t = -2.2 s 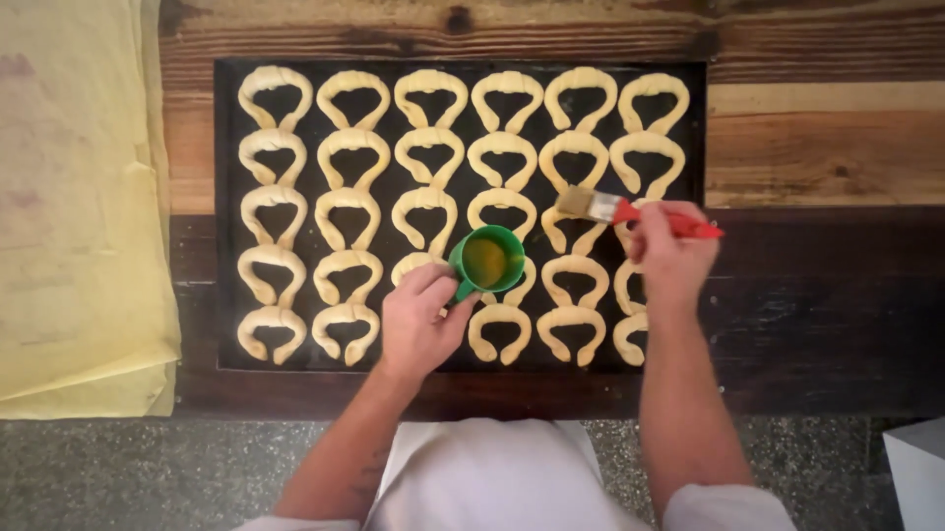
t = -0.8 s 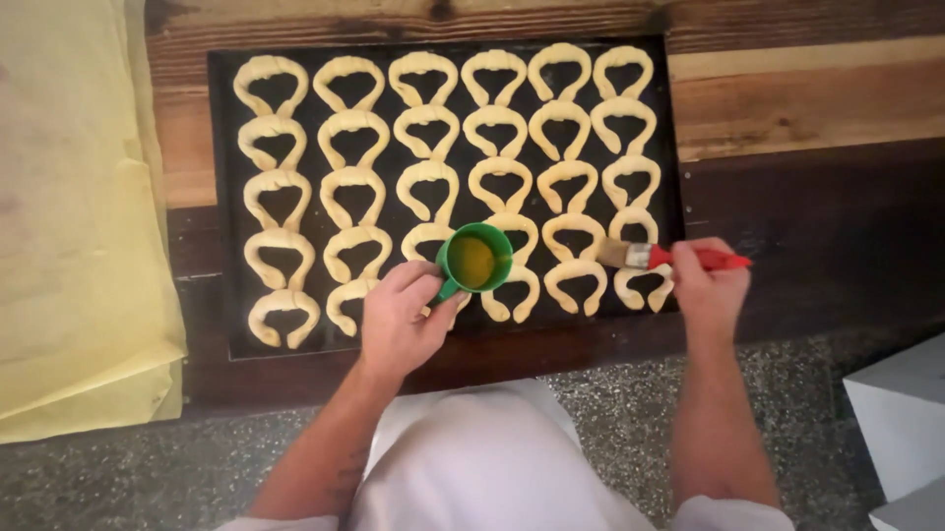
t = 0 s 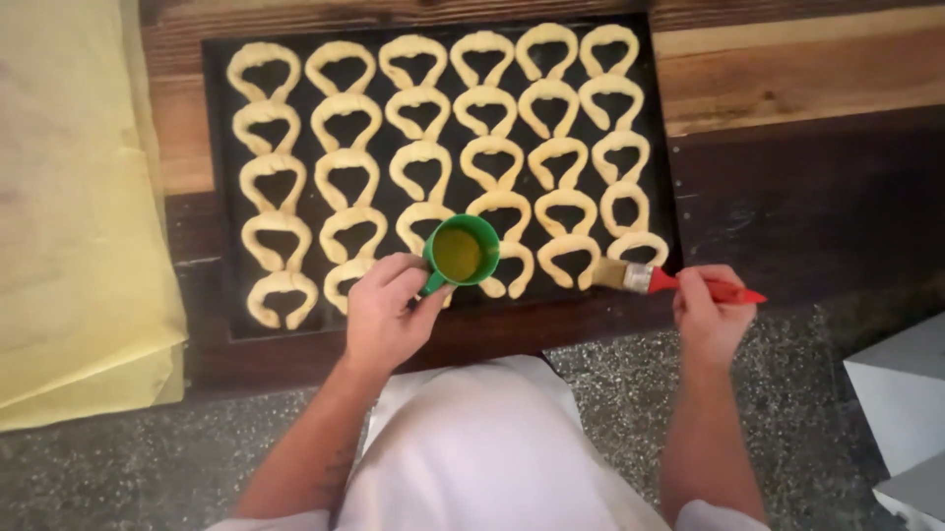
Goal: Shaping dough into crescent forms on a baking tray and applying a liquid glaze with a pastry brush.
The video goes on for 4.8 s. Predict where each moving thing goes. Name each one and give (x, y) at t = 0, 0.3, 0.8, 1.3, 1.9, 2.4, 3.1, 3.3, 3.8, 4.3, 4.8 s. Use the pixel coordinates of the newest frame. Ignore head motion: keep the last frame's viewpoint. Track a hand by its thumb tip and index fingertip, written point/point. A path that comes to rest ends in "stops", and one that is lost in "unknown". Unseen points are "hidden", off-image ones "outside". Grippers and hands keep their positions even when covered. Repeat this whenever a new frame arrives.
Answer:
green plastic cup: (464, 251) (524, 245) (581, 228) (583, 231) (580, 193) (572, 196) (575, 189) (572, 184) (560, 185) (561, 181) (543, 184)
red-handled pastry brush: (675, 283) (698, 252) (681, 289) (706, 259) (708, 197) (698, 207) (690, 121) (698, 154) (660, 63) (693, 109) (681, 20)
left hand: (449, 284)/(429, 293) (509, 276)/(488, 282) (570, 260)/(554, 269) (570, 258)/(558, 266) (571, 224)/(555, 237) (565, 227)/(551, 239) (567, 215)/(548, 227) (566, 213)/(547, 225) (556, 213)/(543, 227) (555, 209)/(539, 220) (542, 216)/(532, 226)
right hand: (677, 271)/(675, 276) (714, 242)/(711, 249) (677, 316)/(674, 303) (709, 251)/(709, 250) (719, 181)/(716, 184) (713, 196)/(713, 198) (703, 104)/(701, 114) (719, 136)/(719, 140) (653, 53)/(653, 66) (711, 84)/(712, 96) (690, 4)/(695, 14)

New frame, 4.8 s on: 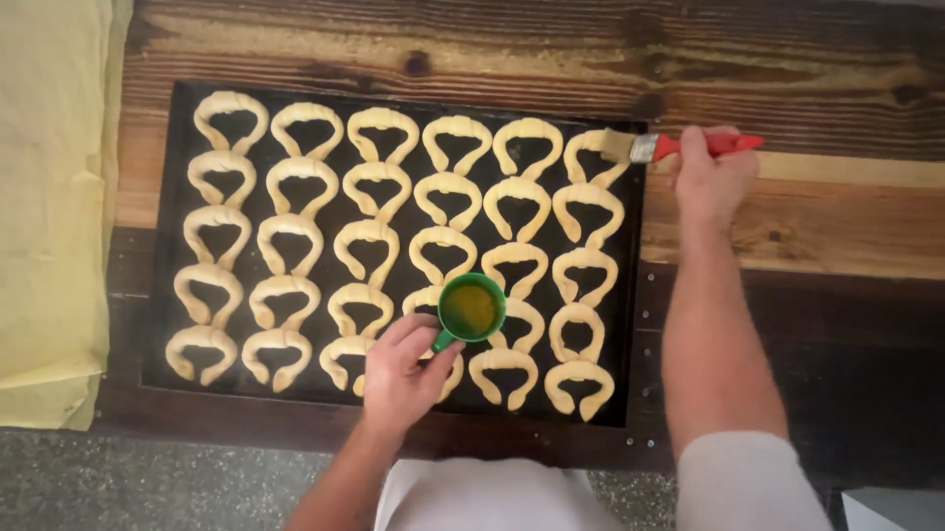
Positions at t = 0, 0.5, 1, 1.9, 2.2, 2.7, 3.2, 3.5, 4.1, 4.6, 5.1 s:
green plastic cup: (471, 307) (475, 310) (383, 341) (167, 373) (145, 372) (88, 400) (80, 422) (91, 417) (179, 360) (512, 338) (803, 337)
red-handled pastry brush: (676, 145) (654, 198) (514, 206) (379, 245) (314, 266) (192, 326) (169, 328) (200, 269) (365, 346) (578, 325) (884, 343)
left hand: (460, 343)/(446, 352) (461, 340)/(444, 349) (380, 380)/(364, 392) (174, 407)/(159, 427) (153, 409)/(139, 427) (100, 437)/(91, 455) (92, 457)/(83, 472) (101, 451)/(92, 466) (178, 396)/(166, 413) (491, 363)/(470, 366) (756, 345)/(752, 324)
right hand: (689, 130)/(692, 142) (663, 184)/(663, 194) (527, 189)/(526, 198) (384, 220)/(383, 228) (321, 250)/(322, 258) (199, 314)/(202, 319) (171, 315)/(172, 322) (197, 262)/(201, 276) (375, 328)/(371, 328) (582, 347)/(582, 343) (752, 345)/(836, 316)

